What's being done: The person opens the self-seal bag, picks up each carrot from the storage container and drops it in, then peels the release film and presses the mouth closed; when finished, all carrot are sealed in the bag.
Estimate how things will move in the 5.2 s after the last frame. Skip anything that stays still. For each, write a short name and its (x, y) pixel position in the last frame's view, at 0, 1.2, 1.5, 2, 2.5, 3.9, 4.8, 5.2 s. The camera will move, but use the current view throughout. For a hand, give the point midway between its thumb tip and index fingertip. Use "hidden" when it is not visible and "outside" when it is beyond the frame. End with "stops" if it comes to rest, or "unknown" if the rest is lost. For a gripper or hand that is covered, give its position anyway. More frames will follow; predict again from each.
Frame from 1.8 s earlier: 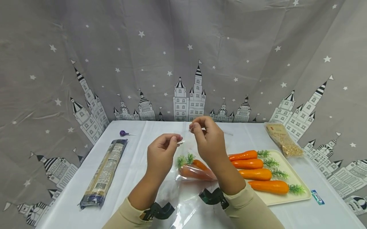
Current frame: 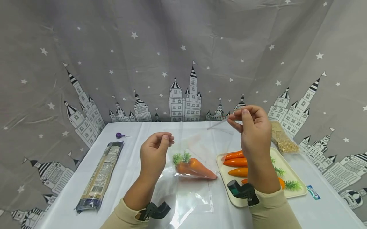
thin release film strip: (217, 125) (238, 126) (241, 126) (245, 127) (248, 127) (243, 132) (241, 142) (243, 143)
right hand: (235, 109) (274, 112) (281, 112) (286, 114) (293, 115) (265, 122) (255, 133) (254, 133)

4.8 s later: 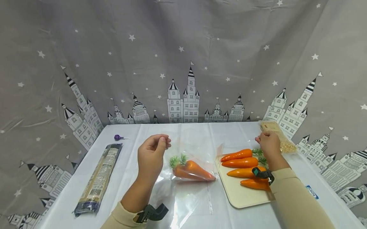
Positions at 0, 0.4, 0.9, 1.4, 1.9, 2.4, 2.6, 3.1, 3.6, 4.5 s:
left hand: (160, 137) (160, 137) (159, 138) (158, 137) (159, 137) (159, 138) (158, 142) (158, 144) stops
right hand: (253, 133) (252, 134) (254, 133) (234, 127) (208, 145) (208, 143) (210, 142) (211, 140) (212, 140) (214, 140)

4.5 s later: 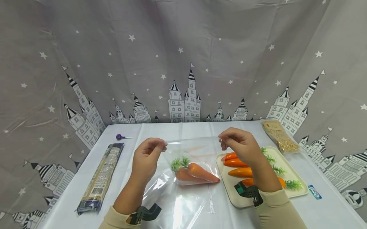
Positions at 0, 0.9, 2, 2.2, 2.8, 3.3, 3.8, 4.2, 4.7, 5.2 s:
clear self-seal bag with two carrots: (193, 165) (193, 166) (193, 166) (193, 166) (191, 170) (188, 171) (190, 170) (191, 169) stops
left hand: (156, 143) (157, 143) (162, 143) (163, 145) stops
right hand: (215, 139) (217, 141) (214, 136) (213, 138) (181, 143) (166, 151) (173, 151) (182, 149) (194, 148) (207, 145)

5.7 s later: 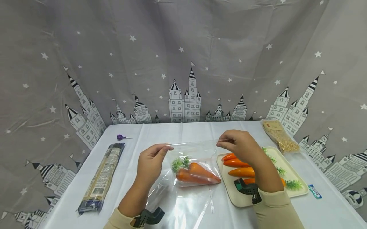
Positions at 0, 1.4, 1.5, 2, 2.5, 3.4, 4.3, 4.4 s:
clear self-seal bag with two carrots: (194, 167) (191, 162) (189, 159) (179, 153) (171, 145) (158, 139) stops
left hand: (163, 147) (176, 170) (174, 166) (163, 158) (156, 152) (139, 138) (131, 138) (130, 136)
right hand: (211, 146) (198, 153) (196, 159) (182, 161) (173, 155) (159, 146) (161, 147) (164, 146)

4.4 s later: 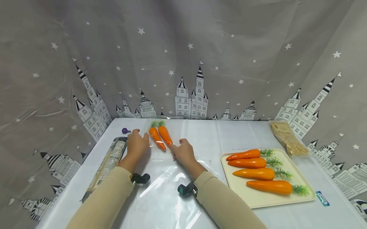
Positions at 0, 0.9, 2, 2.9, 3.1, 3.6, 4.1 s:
empty clear self-seal bag: (167, 191) (178, 182) stops
left hand: (136, 131) (173, 182) (168, 179) (181, 181) (181, 181) (177, 180) (176, 179)
right hand: (168, 142) (189, 146) (190, 181) stops

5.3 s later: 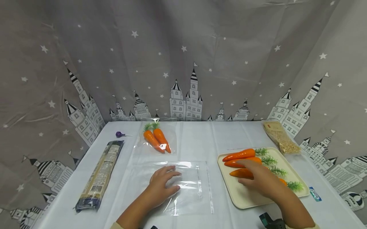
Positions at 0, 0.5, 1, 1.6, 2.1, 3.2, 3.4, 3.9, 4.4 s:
orange carrot with green top: (281, 182) (281, 182) (269, 186) (268, 184) (267, 185) (249, 181) (244, 179) (230, 179) (218, 180)
right hand: (227, 171) (252, 176) (264, 185) (265, 185) (266, 185) (249, 180) (244, 180) (232, 179) (220, 179)

